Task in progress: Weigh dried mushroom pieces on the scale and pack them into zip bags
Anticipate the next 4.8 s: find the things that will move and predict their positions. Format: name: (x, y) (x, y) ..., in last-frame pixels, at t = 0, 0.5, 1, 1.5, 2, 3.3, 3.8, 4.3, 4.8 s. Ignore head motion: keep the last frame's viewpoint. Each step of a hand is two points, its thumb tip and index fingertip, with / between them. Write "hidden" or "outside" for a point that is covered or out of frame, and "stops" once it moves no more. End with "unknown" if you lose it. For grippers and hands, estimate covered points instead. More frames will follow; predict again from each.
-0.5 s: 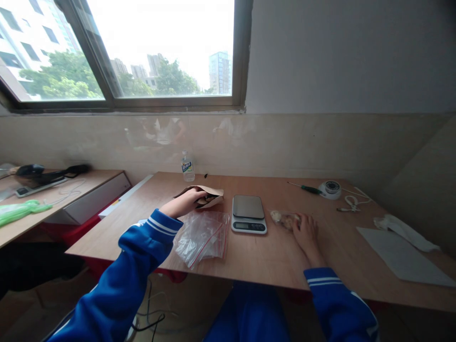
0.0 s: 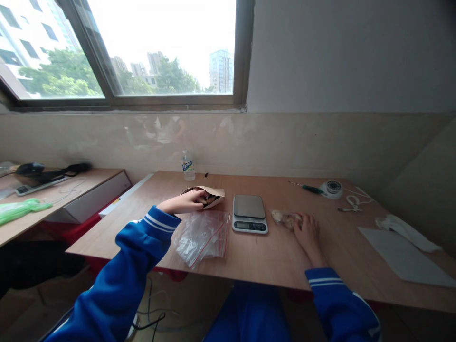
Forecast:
pale and brown dried mushroom pieces: hidden hidden (202, 197) (192, 198) (232, 202) (246, 204) stops

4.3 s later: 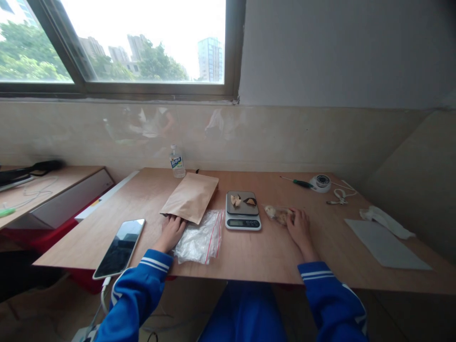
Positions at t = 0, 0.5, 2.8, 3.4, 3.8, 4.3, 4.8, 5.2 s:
dark dried mushroom piece: hidden hidden (169, 220) (217, 217) (231, 205) (235, 207) stops
left hand: (185, 221)/(187, 219) (181, 223)/(179, 222) (175, 220)/(166, 216) (219, 223)/(211, 213) (236, 208)/(230, 201) (229, 208)/(229, 199) (182, 222)/(185, 217) (180, 225)/(184, 216)

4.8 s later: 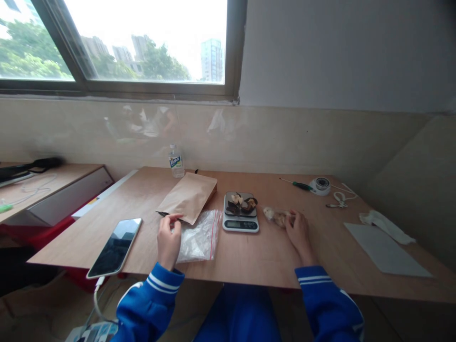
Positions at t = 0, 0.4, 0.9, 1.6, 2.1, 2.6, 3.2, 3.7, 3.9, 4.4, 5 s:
clear zip bag with red seal: (198, 237) (198, 237) (196, 234) (209, 230) (203, 232) (217, 243) (224, 242) (222, 241) (224, 239) (227, 239) (223, 243)
pale and brown dried mushroom pieces: (238, 200) (238, 200) (238, 200) (238, 200) (238, 200) (238, 200) (238, 200) (238, 203) (242, 205) (246, 223) (240, 226)
dark dried mushroom piece: (232, 207) (232, 207) (232, 207) (232, 207) (232, 207) (232, 207) (232, 207) (237, 206) (243, 207) (248, 223) (242, 229)
small clear packet of pale mushrooms: (278, 218) (278, 218) (282, 217) (291, 218) stops
left hand: (179, 223)/(182, 218) (177, 225)/(181, 217) (180, 227)/(184, 222) (215, 232)/(216, 227) (203, 233)/(205, 230) (223, 241)/(217, 242) (226, 241)/(223, 244) (225, 241)/(221, 245) (226, 239)/(222, 243) (230, 237)/(226, 240) (226, 238)/(223, 242)
right hand: (288, 216)/(289, 212) (288, 216)/(288, 213) (293, 215)/(294, 213) (253, 231)/(248, 229) (247, 214)/(247, 202) (251, 202)/(254, 201) (232, 239)/(224, 221) (235, 206)/(234, 197) (242, 206)/(239, 197) (235, 226)/(243, 221) (235, 217)/(248, 232)

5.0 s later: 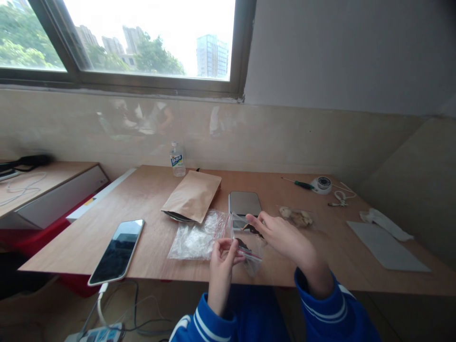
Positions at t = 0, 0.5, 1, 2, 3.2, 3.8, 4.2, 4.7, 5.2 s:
clear zip bag with red seal: (245, 246) (244, 246) (242, 246) (256, 255) (252, 263) (251, 267) (252, 271) (246, 276) (244, 272)
pale and brown dried mushroom pieces: (251, 226) (244, 217) (237, 229) (256, 257) (243, 266) (246, 266) (253, 272) (245, 278) (243, 275)
dark dried mushroom piece: (254, 230) (241, 236) (239, 240) (250, 253) hidden hidden hidden hidden hidden
left hand: (239, 240)/(233, 242) (238, 240)/(232, 243) (233, 241)/(228, 244) (230, 250)/(223, 238) (229, 252)/(229, 240) (226, 255)/(225, 251) (234, 259)/(235, 256) (235, 262)/(238, 259) (232, 259)/(235, 256)
right hand: (247, 217)/(260, 233) (243, 208)/(244, 217) (249, 242)/(245, 225) (284, 253)/(273, 240) (279, 257)/(273, 250) (286, 261)/(281, 255) (272, 259)/(275, 234) (238, 256)/(239, 257) (237, 254)/(237, 256)

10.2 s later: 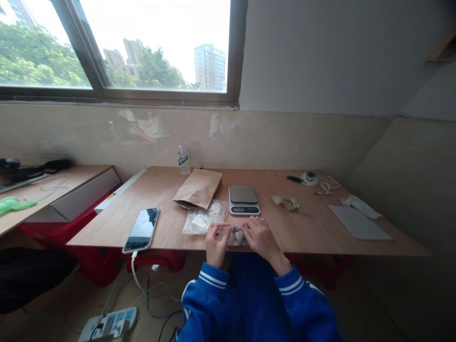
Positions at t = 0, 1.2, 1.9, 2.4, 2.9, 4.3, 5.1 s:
clear zip bag with red seal: (239, 236) (238, 235) (238, 231) (244, 234) hidden (282, 196) (280, 193)
pale and brown dried mushroom pieces: (238, 236) (237, 235) (235, 232) (241, 235) hidden (281, 196) (278, 193)
left hand: (230, 228)/(230, 227) (226, 224)/(228, 227) (220, 220)/(225, 222) (220, 221)/(226, 218) (218, 222)/(221, 217) (186, 184)/(186, 184) (198, 207)/(199, 202)
right hand: (242, 227)/(242, 228) (244, 226)/(245, 231) (258, 222)/(254, 224) (264, 227)/(255, 224) unknown

